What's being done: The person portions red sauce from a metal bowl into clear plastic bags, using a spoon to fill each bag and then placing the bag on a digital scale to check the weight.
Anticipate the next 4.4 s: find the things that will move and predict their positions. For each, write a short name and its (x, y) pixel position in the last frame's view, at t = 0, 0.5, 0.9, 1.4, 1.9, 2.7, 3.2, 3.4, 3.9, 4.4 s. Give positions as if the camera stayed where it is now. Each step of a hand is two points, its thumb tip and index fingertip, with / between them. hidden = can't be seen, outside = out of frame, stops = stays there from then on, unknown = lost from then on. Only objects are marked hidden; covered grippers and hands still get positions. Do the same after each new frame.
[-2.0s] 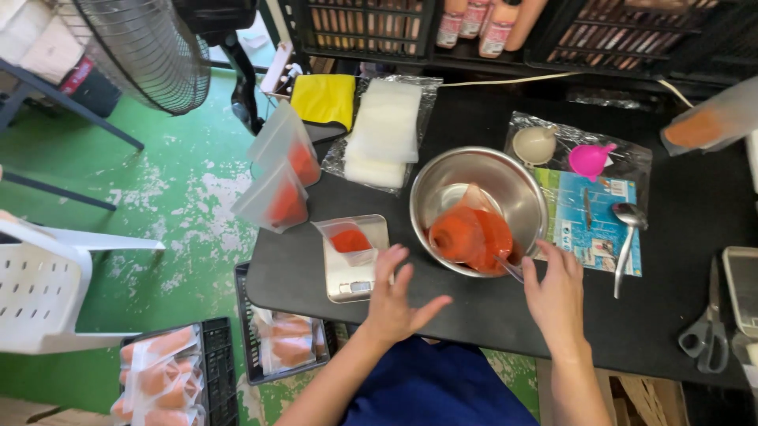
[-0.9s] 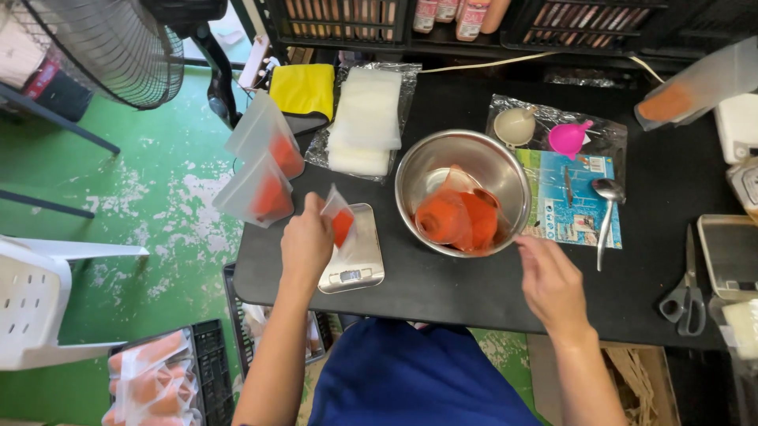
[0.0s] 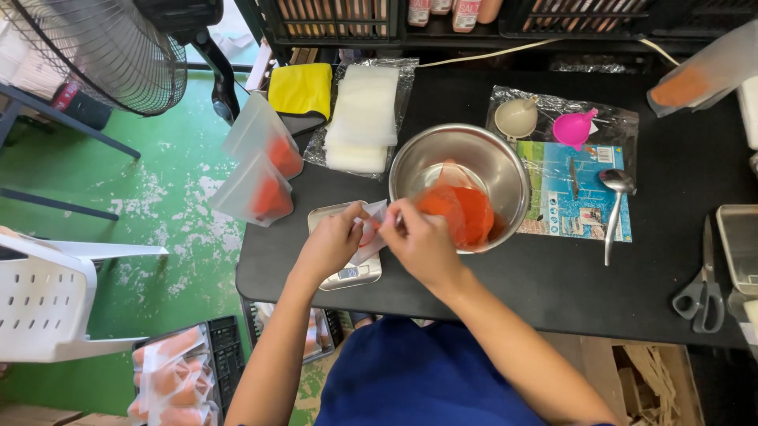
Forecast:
long metal spoon: (388, 224) (390, 223) (411, 231) (545, 229) (487, 221) (454, 241) stops
clear pouch with red filling: (370, 231) (368, 232) (374, 229) (335, 225) (331, 226) (334, 226) (335, 224) (335, 224) (311, 220) (346, 232)
left hand: (360, 229)/(365, 223) (360, 229)/(364, 224) (360, 228)/(366, 223) (316, 220)/(323, 215) (298, 211)/(294, 207) (326, 198)/(337, 184) (298, 225)/(286, 204) (289, 231)/(280, 216) (314, 227)/(296, 192) (313, 239)/(305, 217)
right hand: (385, 215)/(387, 223) (384, 216)/(386, 223) (416, 222)/(416, 235) (616, 234)/(603, 237) (504, 227)/(496, 218) (334, 226)/(359, 221) (403, 203)/(408, 188) (420, 199)/(426, 208) (301, 233)/(298, 185) (361, 203)/(366, 178)

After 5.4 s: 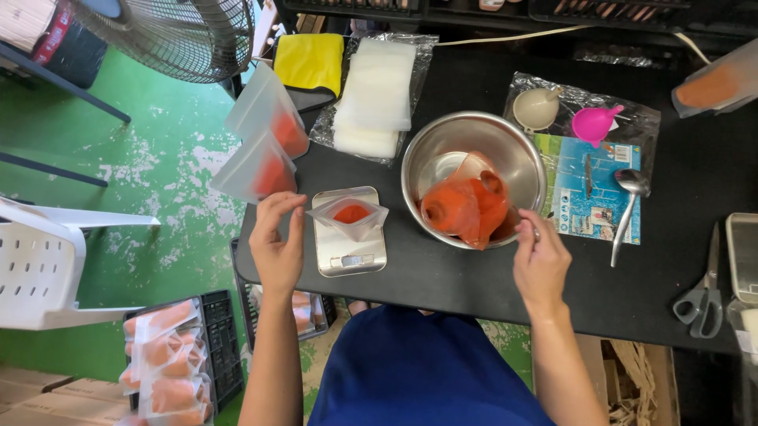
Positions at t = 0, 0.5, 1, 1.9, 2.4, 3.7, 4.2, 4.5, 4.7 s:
long metal spoon: (514, 209) (507, 210) (518, 206) (554, 222) (550, 223) (517, 187) (366, 230) (391, 222) (535, 192)
clear pouch with red filling: (349, 218) (349, 218) (349, 218) (349, 218) (349, 218) (365, 228) stops
clear red-stained funnel: (448, 208) (448, 208) (448, 208) (448, 208) (447, 204) (342, 198) (348, 199) (347, 201) (338, 199)
left hand: (300, 207)/(304, 197) (316, 212)/(321, 203) (357, 215)/(367, 209) (329, 212)/(336, 205) (439, 239)/(440, 213) (336, 239)/(326, 239) (343, 234)/(331, 235) (341, 236)/(330, 236) (333, 242)/(321, 241)
right hand: (527, 223)/(521, 212) (521, 217)/(511, 209) (530, 210)/(517, 204) (592, 237)/(574, 227) (590, 240)/(572, 231) (605, 192)/(580, 190) (408, 255)/(393, 246) (461, 250)/(437, 240) (629, 223)/(611, 206)

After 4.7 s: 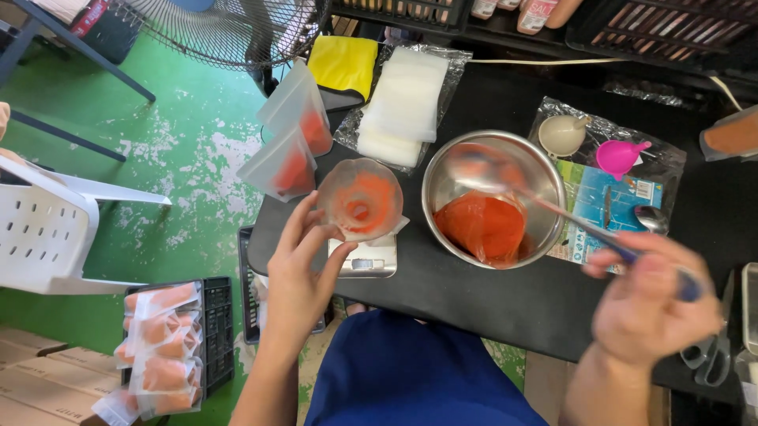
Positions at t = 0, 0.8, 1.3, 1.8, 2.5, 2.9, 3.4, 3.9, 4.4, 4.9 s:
long metal spoon: (566, 218) (579, 250) (562, 233) (505, 247) (413, 242) (408, 242) (430, 251) (502, 272) (579, 275) (531, 257)
clear pouch with red filling: (381, 235) (369, 221) (364, 217) (390, 222) (398, 238) (396, 239) (408, 243) (385, 227) (367, 225) (367, 225)
clear red-stained funnel: (360, 201) (466, 219) stops
left hand: (352, 243)/(340, 241) (452, 264)/(448, 231) (357, 226)/(347, 225) (380, 232)/(364, 229) (393, 260)/(381, 251) (391, 260)/(380, 251) (394, 259)/(383, 250) (372, 242)/(371, 232) (336, 240)/(338, 200) (324, 230)/(328, 202)
right hand: (653, 259)/(633, 240) (638, 270)/(617, 261) (634, 260)/(609, 250) (581, 252)/(557, 256) (423, 226)/(424, 242) (415, 231)/(416, 245) (461, 248)/(454, 262) (578, 282)/(560, 283) (640, 300)/(624, 296) (564, 271)/(550, 269)

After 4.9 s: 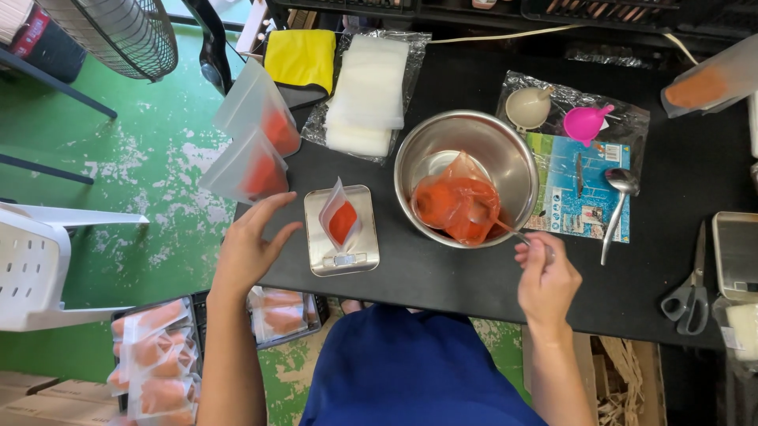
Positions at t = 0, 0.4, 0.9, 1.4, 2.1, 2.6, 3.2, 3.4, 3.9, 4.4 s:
long metal spoon: (509, 230) (485, 226) hidden hidden (497, 233) stops
clear pouch with red filling: (340, 218) (348, 224) (342, 216) (354, 232) (310, 272) (298, 292) (244, 241) (242, 207) (240, 197) (240, 197)
left hand: (296, 227)/(296, 198) (342, 203)/(350, 195) (335, 198)/(335, 199) (346, 211)/(350, 228) (282, 243)/(290, 263) (263, 268)/(276, 274) (204, 235)/(218, 256) (217, 227)/(224, 226) (375, 131)/(373, 116) (364, 117)/(362, 119)
right hand: (540, 240)/(527, 239) (496, 228)/(512, 200) (340, 201)/(340, 185) (326, 203)/(350, 204) (330, 250)/(345, 252) (293, 273)/(308, 276) (338, 262)/(345, 271) (357, 252)/(364, 261) (408, 255)/(407, 262) (451, 274)/(449, 285)

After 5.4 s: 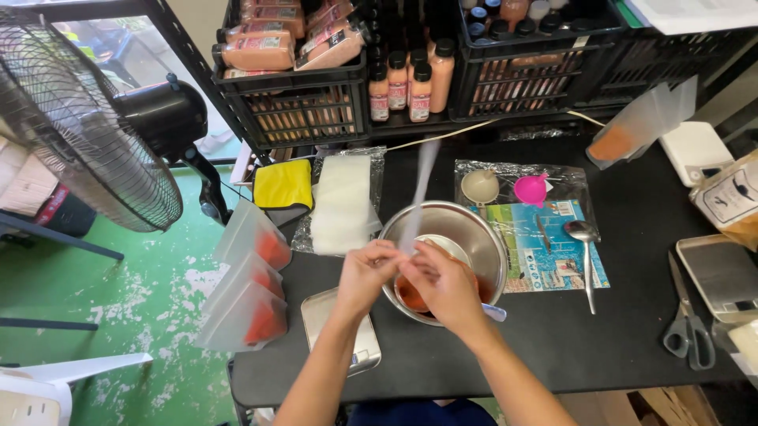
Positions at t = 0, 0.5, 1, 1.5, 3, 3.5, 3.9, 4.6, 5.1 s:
long metal spoon: (487, 310) (487, 310) (487, 310) (487, 310) (487, 310) (487, 310) (487, 310) (487, 310) (470, 303)
clear red-stained funnel: (413, 292) (413, 292) (413, 292) (413, 292) (413, 292) (413, 292) (413, 292) (428, 300) (383, 322)
clear plastic pouch: (419, 195) (366, 239) (332, 276) (333, 294) (382, 301) (381, 311) (341, 384) (380, 333) (372, 360)
left hand: (409, 263)/(405, 255) (379, 283)/(383, 286) (347, 304)/(349, 293) (317, 300)/(315, 304) (325, 315)/(314, 321) (302, 318)/(307, 326) (398, 392)/(381, 330) (405, 361)/(349, 299) (397, 366)/(337, 307)
right hand: (399, 270)/(409, 247) (377, 267)/(366, 280) (348, 287)/(352, 297) (331, 319)/(327, 317) (416, 311)/(405, 272) (424, 318)/(414, 284) (395, 380)/(386, 352) (464, 346)/(456, 330) (485, 327)/(490, 304)

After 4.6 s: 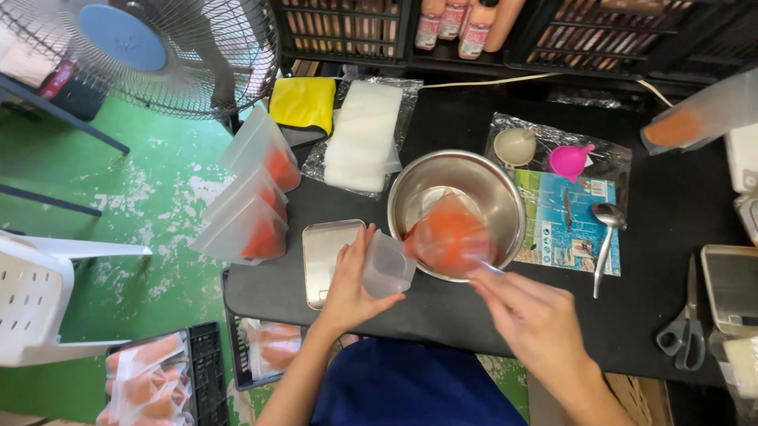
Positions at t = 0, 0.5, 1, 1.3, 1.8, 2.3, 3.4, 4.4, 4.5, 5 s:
long metal spoon: (488, 269) (479, 257) (486, 261) (474, 251) (493, 248) (514, 249) (440, 280) (497, 236) (491, 243) (477, 242)
clear red-stained funnel: (448, 240) (389, 256) (387, 261) (377, 261) (380, 256) (392, 250) (400, 249) (372, 241) stops
clear plastic pouch: (386, 265) (372, 289) (369, 297) (361, 297) (361, 289) (345, 283) (385, 279) (362, 276) stops
left hand: (404, 297)/(360, 226) (395, 300)/(346, 231) (394, 307)/(347, 237) (388, 305)/(339, 236) (383, 297)/(340, 233) (382, 289)/(355, 228) (417, 274)/(364, 232) (381, 269)/(339, 230) (382, 270)/(340, 231) (379, 274)/(344, 234)
right hand: (474, 293)/(471, 275) (490, 282)/(500, 261) (492, 267)/(482, 255) (494, 259)/(485, 252) (534, 258)/(520, 249) (565, 259)/(549, 249) (479, 333)/(463, 314) (505, 245)/(502, 240) (498, 248)/(492, 244) (517, 250)/(503, 243)

